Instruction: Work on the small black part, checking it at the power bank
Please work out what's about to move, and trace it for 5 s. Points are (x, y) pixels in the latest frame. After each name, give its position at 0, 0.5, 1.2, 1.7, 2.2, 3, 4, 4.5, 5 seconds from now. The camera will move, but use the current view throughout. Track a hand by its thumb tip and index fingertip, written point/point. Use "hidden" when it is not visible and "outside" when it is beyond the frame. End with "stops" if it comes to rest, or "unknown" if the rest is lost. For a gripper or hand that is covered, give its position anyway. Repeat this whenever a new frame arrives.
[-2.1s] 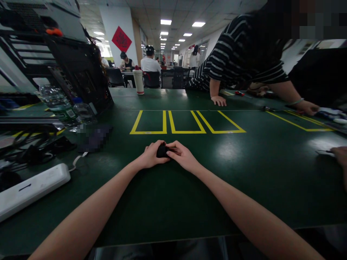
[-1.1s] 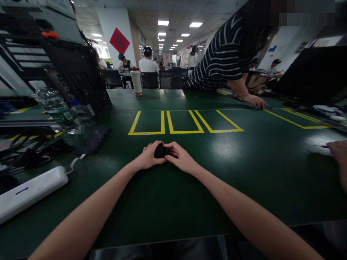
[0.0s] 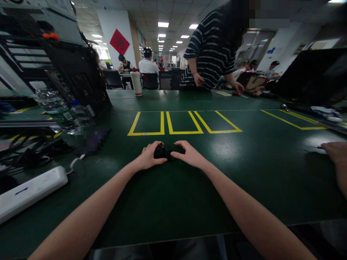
left hand: (166, 160)/(165, 144) (166, 159)/(165, 144) (163, 165)/(165, 153) unknown
right hand: (173, 155)/(173, 144) (170, 160)/(166, 147) (168, 154)/(168, 151) (179, 145)/(178, 147) (168, 150)/(166, 151) (165, 151)/(164, 145) (164, 152)/(164, 148) stops

